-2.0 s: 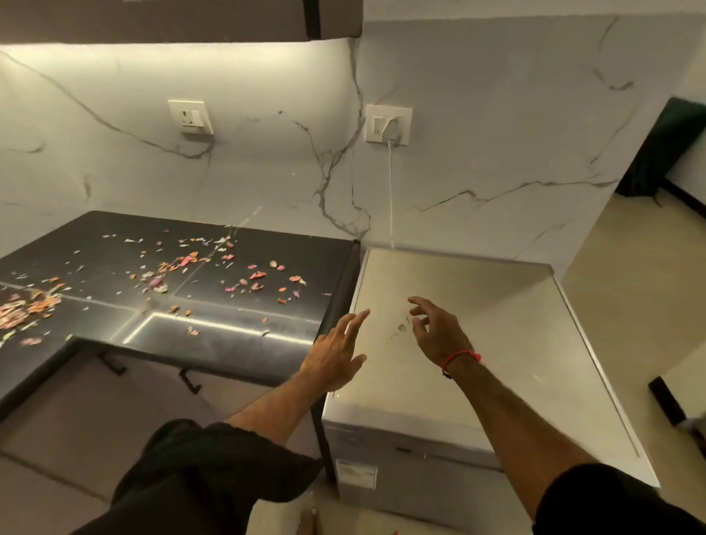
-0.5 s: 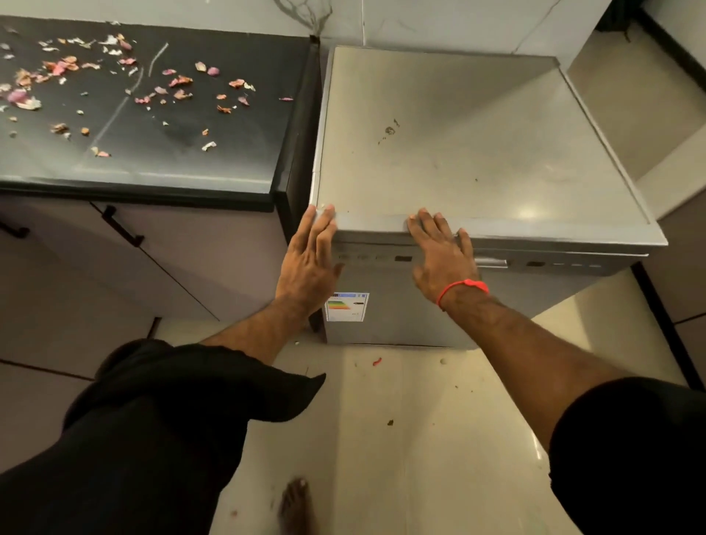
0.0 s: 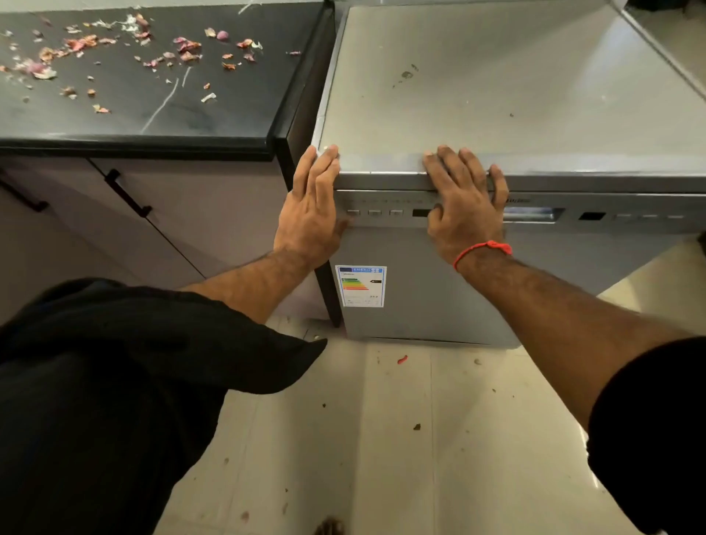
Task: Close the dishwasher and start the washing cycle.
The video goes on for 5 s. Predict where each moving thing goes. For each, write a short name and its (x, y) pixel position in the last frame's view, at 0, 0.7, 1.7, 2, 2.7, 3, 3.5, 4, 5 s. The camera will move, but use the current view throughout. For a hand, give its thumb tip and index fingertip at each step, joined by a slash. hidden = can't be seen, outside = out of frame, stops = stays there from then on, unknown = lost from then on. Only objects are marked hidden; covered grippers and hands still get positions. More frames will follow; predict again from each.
left hand: (353, 216)/(332, 161) (372, 215)/(333, 159) (379, 212)/(342, 158) (378, 210)/(342, 159) (379, 210)/(341, 160) (379, 212)/(341, 161) (380, 211)/(341, 159) (454, 228)/(457, 176) (580, 208)/(617, 157)
right hand: (446, 210)/(433, 152) (449, 211)/(434, 153) (474, 218)/(505, 150) (476, 218)/(505, 150) (478, 215)/(506, 148) (483, 215)/(506, 150) (487, 216)/(506, 151) (593, 267)/(631, 199) (610, 274)/(614, 246)

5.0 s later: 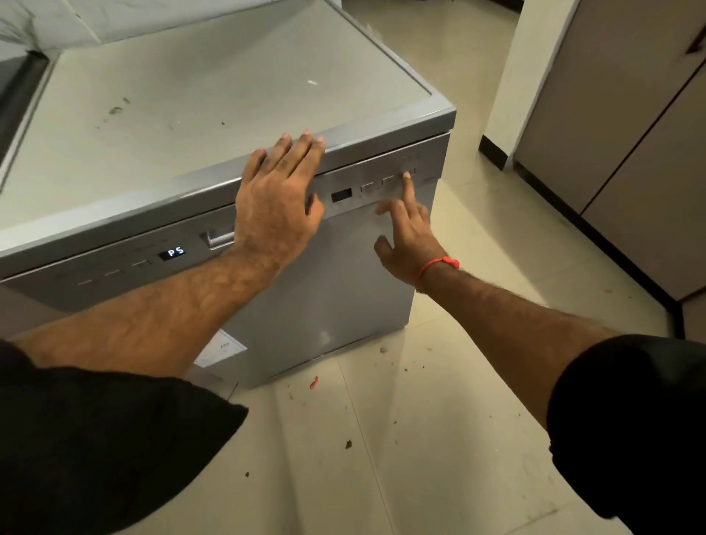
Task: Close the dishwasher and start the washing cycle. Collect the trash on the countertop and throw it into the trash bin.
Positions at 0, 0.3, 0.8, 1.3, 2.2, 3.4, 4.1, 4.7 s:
left hand: (311, 194)/(313, 136) (303, 193)/(314, 135) (40, 317)/(8, 245) (23, 329)/(35, 294) outside/(15, 309) outside outside outside
right hand: (385, 241)/(377, 214) (369, 198)/(370, 208) (236, 250)/(205, 221) (232, 261)/(166, 195) (211, 243)/(164, 193) outside outside outside

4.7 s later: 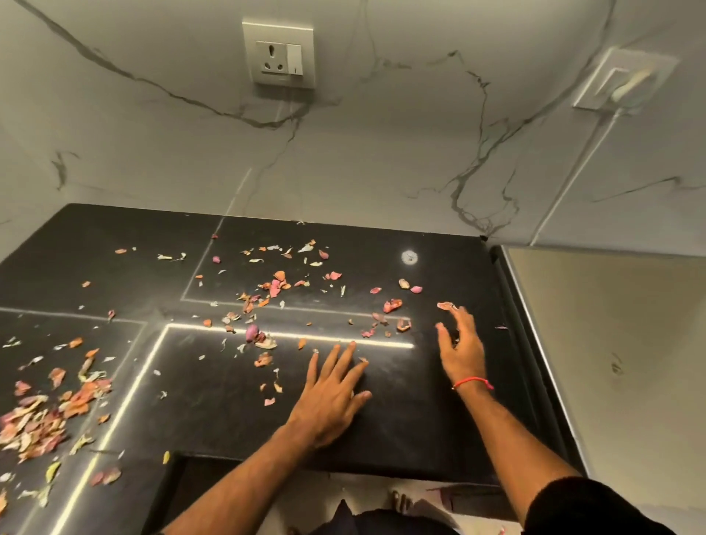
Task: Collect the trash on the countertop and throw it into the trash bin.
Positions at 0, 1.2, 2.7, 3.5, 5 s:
onion and garlic peels: (281, 298) (291, 306) (246, 325) (227, 319) (217, 322)
left hand: (368, 391)/(365, 358) (356, 414)/(344, 389) (260, 405)/(268, 380) (265, 388)/(261, 348) (207, 367)/(192, 332)
right hand: (441, 330)/(449, 308) (400, 317)/(408, 293) (267, 340)/(272, 316) (300, 348)/(295, 329) (302, 346)/(293, 332)

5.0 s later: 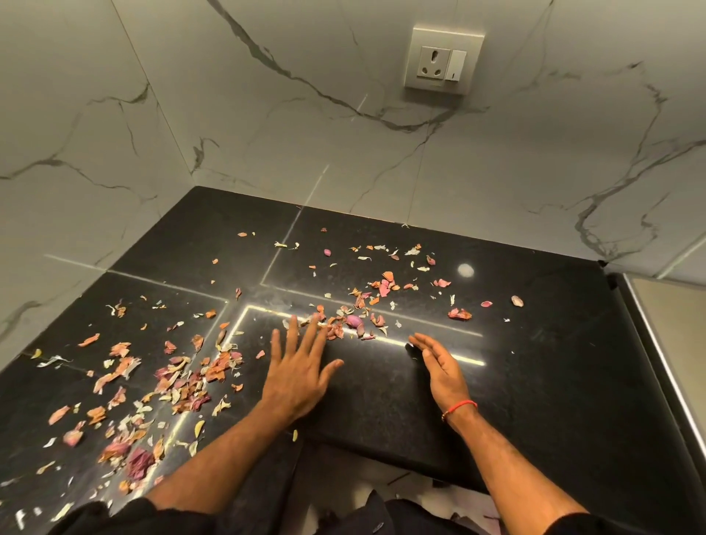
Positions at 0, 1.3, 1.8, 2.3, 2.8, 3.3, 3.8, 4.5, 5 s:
onion and garlic peels: (347, 314) (365, 299) (353, 313) (314, 320) (294, 336) (246, 360) (239, 348) (228, 355) (225, 355)
left hand: (339, 357)/(322, 321) (374, 355)/(346, 322) (368, 382)/(338, 353) (340, 395)/(319, 360) (299, 417)/(291, 377) (287, 426)/(278, 385) (317, 365)/(289, 335) (293, 358)/(286, 333) (279, 372)/(270, 350)
right hand: (424, 351)/(415, 335) (380, 319)/(378, 299) (420, 275)/(434, 255) (316, 331)/(311, 310) (339, 332)/(354, 310) (348, 325)/(342, 298) (377, 297)/(376, 289) (318, 283)/(317, 274) (332, 273)/(334, 264)

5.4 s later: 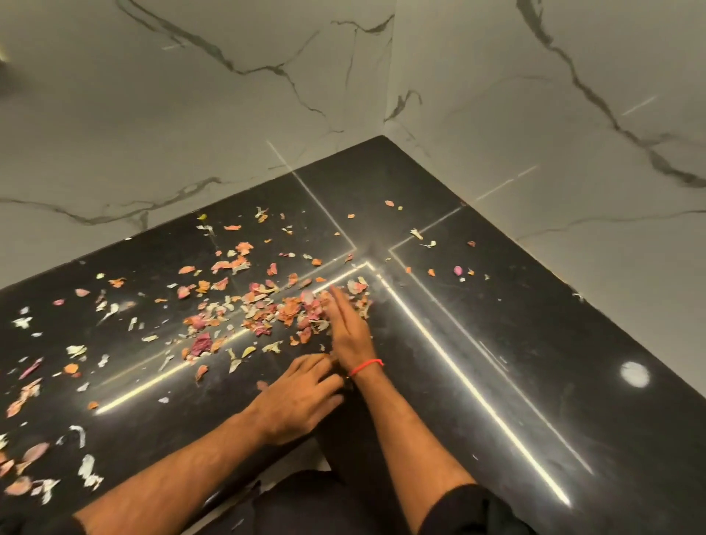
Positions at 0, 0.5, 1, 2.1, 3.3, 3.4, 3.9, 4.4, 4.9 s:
onion and garlic peels: (292, 311) (286, 309) (265, 307) (249, 307) (210, 317) (207, 323) (208, 314) (206, 313) (195, 319)
left hand: (342, 395)/(348, 380) (322, 353)/(308, 319) (314, 358)/(307, 325) (294, 361)/(297, 325) (241, 383)/(223, 339) (270, 403)/(265, 353) (242, 375)/(226, 335) (241, 386)/(231, 342) (150, 444)/(148, 399)
right hand: (329, 303)/(329, 289) (451, 269)/(473, 254) (308, 297)/(293, 278) (337, 266)/(338, 252) (332, 320)/(327, 309) (332, 319)/(326, 307) (328, 318)/(330, 302) (329, 317)/(332, 304) (297, 325)/(319, 305)

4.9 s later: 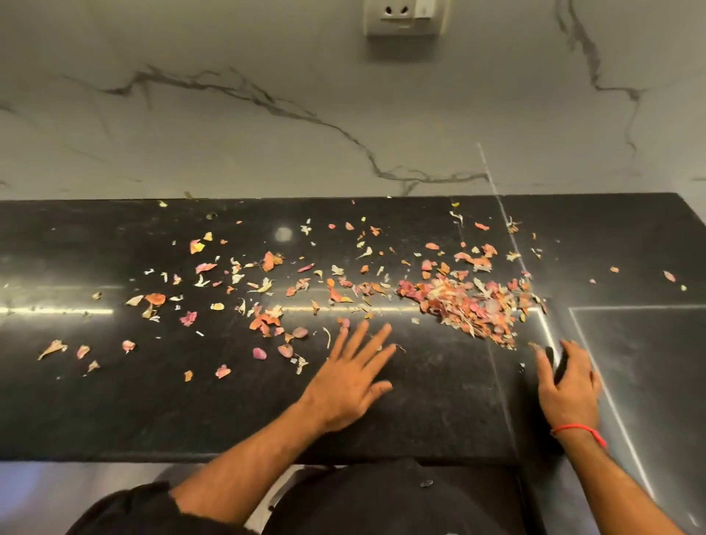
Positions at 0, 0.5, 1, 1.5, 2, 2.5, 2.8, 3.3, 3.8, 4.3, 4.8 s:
onion and garlic peels: (463, 301) (400, 288) (368, 295) (352, 293) (346, 284) (346, 283) (368, 278) (361, 280) (377, 273) (366, 275) (345, 279)
left hand: (389, 383)/(391, 343) (322, 354)/(313, 314) (301, 344)/(291, 307) (395, 389)/(401, 345) (367, 334)/(352, 291) (421, 339)/(414, 307) (481, 321)/(475, 291) (468, 290)/(438, 257) (487, 325)/(491, 294) (444, 290)/(425, 259) (395, 299)/(383, 270)
right hand: (543, 355)/(560, 345) (370, 319)/(374, 288) (413, 326)/(441, 312) (423, 319)/(426, 301) (477, 310)/(492, 292) (451, 279)/(458, 259) (498, 265)/(493, 245) (642, 270)/(671, 263) (502, 239)/(501, 223) (424, 243)/(416, 227) (404, 223)/(402, 212)

